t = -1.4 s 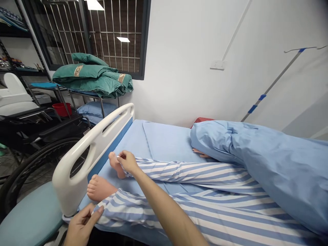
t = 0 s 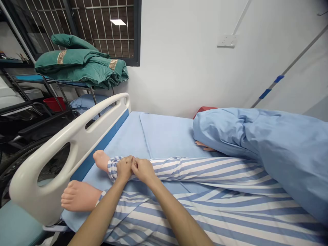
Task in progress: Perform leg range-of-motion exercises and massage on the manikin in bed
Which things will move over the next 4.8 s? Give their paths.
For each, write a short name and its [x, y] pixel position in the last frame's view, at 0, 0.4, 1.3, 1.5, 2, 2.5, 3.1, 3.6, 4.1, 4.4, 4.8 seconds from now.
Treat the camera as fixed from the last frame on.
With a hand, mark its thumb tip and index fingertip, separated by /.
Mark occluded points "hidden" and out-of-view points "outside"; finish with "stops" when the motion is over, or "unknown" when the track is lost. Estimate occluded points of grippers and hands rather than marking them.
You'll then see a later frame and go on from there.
left hand: [132, 159]/[132, 162] [130, 161]/[131, 162] [137, 153]/[139, 160] [136, 153]/[139, 159] [142, 153]/[143, 159] [149, 150]/[151, 157] [151, 153]/[151, 159] [160, 149]/[162, 155] [163, 154]/[163, 159] [169, 142]/[173, 151] [175, 152]/[174, 153]
right hand: [134, 163]/[135, 167] [131, 155]/[132, 164] [139, 149]/[140, 158] [139, 148]/[138, 157] [144, 151]/[142, 159] [154, 145]/[154, 154] [154, 151]/[152, 157] [166, 146]/[165, 154] [171, 148]/[172, 157] [178, 147]/[177, 155] [179, 146]/[178, 153]

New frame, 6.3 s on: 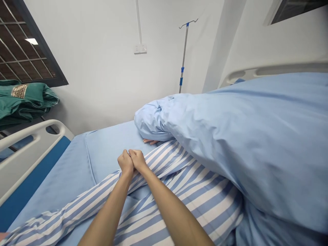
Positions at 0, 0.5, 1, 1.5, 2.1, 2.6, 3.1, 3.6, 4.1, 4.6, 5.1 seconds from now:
left hand: [124, 152]/[131, 157] [130, 154]/[134, 158] [136, 145]/[143, 152] [141, 148]/[145, 153] [148, 140]/[152, 144] [150, 137]/[155, 142] [159, 138]/[160, 141] [96, 166]/[94, 177] [53, 204]/[55, 215] [52, 205]/[59, 210] [42, 207]/[55, 211]
right hand: [129, 150]/[129, 159] [130, 151]/[131, 159] [142, 141]/[145, 148] [142, 142]/[143, 150] [151, 136]/[149, 143] [154, 135]/[153, 143] [162, 130]/[161, 137] [161, 134]/[161, 141] [158, 137]/[161, 142] [130, 150]/[134, 155] [38, 204]/[43, 214]

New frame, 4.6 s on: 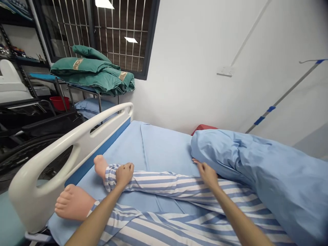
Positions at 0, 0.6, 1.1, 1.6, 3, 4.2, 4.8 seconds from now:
left hand: [132, 164]/[131, 169] [128, 161]/[131, 168] [129, 155]/[131, 163] [131, 160]/[133, 164] [141, 162]/[142, 166] [152, 164]/[151, 167] [159, 160]/[160, 166]
right hand: [198, 163]/[200, 170] [130, 158]/[130, 166] [133, 157]/[132, 165] [133, 157]/[132, 165] [143, 160]/[143, 168] [157, 162]/[153, 169] [166, 160]/[161, 168]

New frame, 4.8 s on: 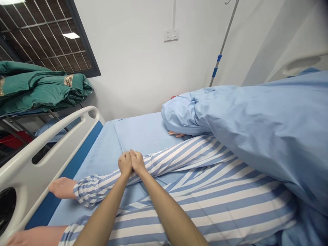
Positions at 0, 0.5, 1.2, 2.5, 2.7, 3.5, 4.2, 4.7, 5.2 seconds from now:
left hand: [127, 152]/[131, 158] [130, 158]/[131, 157] [136, 143]/[139, 150] [144, 143]/[148, 150] [146, 140]/[150, 147] [150, 146]/[154, 151] [154, 142]/[158, 147] [156, 146]/[158, 146] [163, 136]/[167, 144]
right hand: [131, 150]/[130, 160] [127, 153]/[129, 157] [140, 145]/[138, 152] [148, 141]/[146, 150] [151, 140]/[150, 148] [153, 140]/[152, 148] [158, 139]/[156, 147] [156, 138]/[157, 147] [166, 135]/[164, 142]

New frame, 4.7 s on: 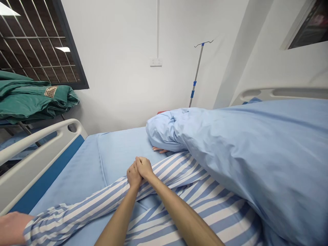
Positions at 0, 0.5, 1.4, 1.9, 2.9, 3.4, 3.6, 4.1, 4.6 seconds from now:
left hand: [137, 165]/[139, 165] [144, 155]/[147, 163] [148, 161]/[149, 162] unknown
right hand: [136, 157]/[137, 166] [146, 153]/[145, 161] [148, 153]/[149, 162] [156, 151]/[154, 159] [157, 151]/[155, 158] [166, 146]/[161, 151] [165, 145]/[161, 151] [167, 145]/[163, 152] [174, 141]/[173, 149]

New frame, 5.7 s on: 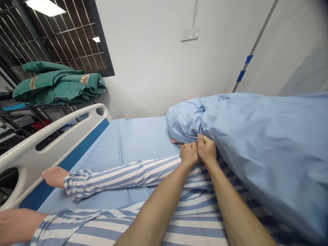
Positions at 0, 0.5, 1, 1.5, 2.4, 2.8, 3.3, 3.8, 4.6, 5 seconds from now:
left hand: [193, 141]/[197, 147] [137, 144]/[138, 154] [89, 163]/[87, 173] [83, 163]/[88, 171] [88, 162]/[94, 169] [94, 165]/[99, 164] [95, 156]/[94, 167] [102, 162]/[108, 165] [102, 158]/[102, 167] [104, 159]/[110, 166]
right hand: [198, 135]/[197, 144] [194, 139]/[194, 148] [184, 142]/[186, 148] [82, 160]/[84, 169] [89, 159]/[91, 167] [89, 162]/[89, 171] [97, 156]/[100, 166] [95, 158]/[98, 167] [105, 155]/[106, 165] [102, 155]/[103, 165]

